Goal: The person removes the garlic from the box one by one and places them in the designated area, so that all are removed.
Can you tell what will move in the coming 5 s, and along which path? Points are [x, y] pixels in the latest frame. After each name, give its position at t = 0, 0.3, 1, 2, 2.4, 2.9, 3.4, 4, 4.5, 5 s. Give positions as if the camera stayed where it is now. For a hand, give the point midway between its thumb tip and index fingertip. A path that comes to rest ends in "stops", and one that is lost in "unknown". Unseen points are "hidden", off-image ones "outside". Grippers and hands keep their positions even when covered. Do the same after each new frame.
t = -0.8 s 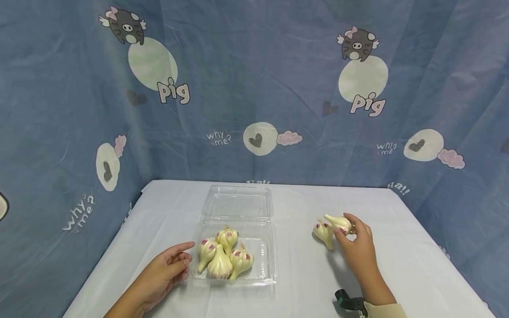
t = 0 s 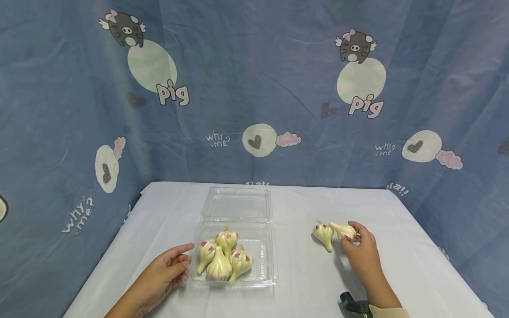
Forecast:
right hand: [337, 230] [337, 230] [338, 234] [334, 233] [335, 231] [335, 231] [334, 232] [336, 231] [342, 225] [325, 225]

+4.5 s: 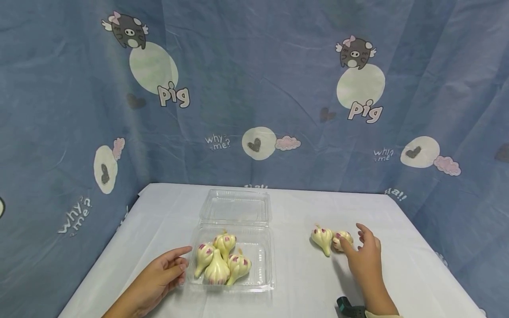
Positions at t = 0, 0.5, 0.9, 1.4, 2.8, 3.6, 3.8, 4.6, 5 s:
right hand: [341, 229] [324, 229] [295, 238] [267, 250] [234, 259] [226, 265] [226, 265] [229, 264] [229, 262]

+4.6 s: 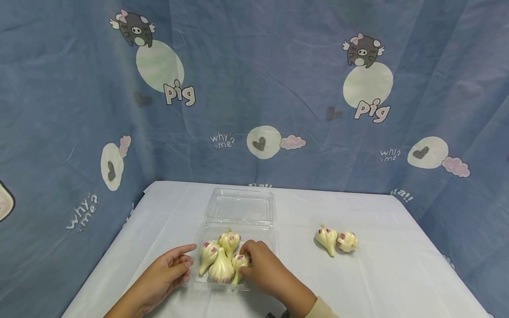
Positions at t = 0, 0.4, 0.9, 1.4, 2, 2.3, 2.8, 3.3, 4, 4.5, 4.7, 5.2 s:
white garlic bulb with purple marks: [241, 263] [241, 262] [242, 259] [244, 256] [249, 249] [251, 244] [256, 246] [267, 244] [277, 243] [284, 244] [287, 244] [299, 240]
right hand: [233, 262] [233, 261] [235, 256] [236, 251] [241, 245] [245, 239] [250, 240] [262, 239] [271, 239] [279, 240] [283, 240] [293, 235]

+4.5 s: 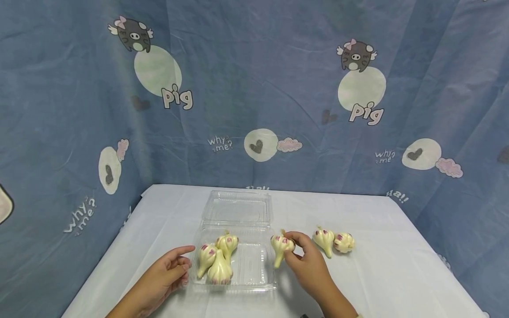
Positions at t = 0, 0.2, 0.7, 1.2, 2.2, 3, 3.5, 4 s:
white garlic bulb with purple marks: [282, 246] [285, 245] [296, 241] [306, 240] [331, 239] [349, 238] [359, 238] [368, 238]
right hand: [276, 241] [280, 241] [290, 236] [299, 236] [326, 234] [345, 234] [354, 235] [363, 235]

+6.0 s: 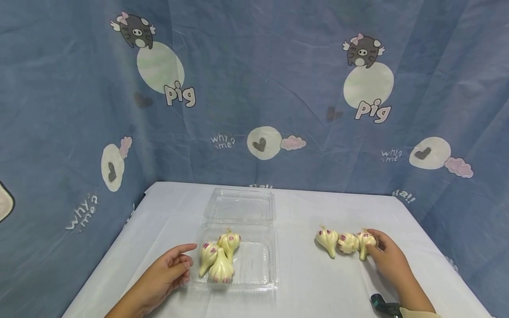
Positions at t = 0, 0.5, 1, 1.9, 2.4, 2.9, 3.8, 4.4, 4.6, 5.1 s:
right hand: [357, 235] [362, 234] [371, 233] [346, 232] [321, 236] [290, 251] [261, 254] [245, 260] [241, 260] [235, 258]

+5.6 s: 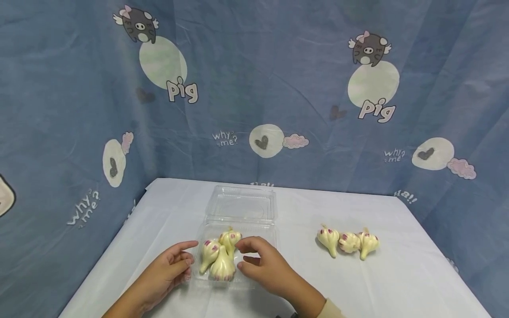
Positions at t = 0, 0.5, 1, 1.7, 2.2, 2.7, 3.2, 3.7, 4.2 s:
large garlic bulb with purple streaks: [223, 268] [223, 268] [223, 268] [224, 269] [224, 269] [225, 269] [227, 266] [230, 262] [237, 256]
right hand: [230, 255] [222, 256] [214, 260] [211, 266] [212, 270] [212, 268] [212, 264] [215, 260] [222, 253]

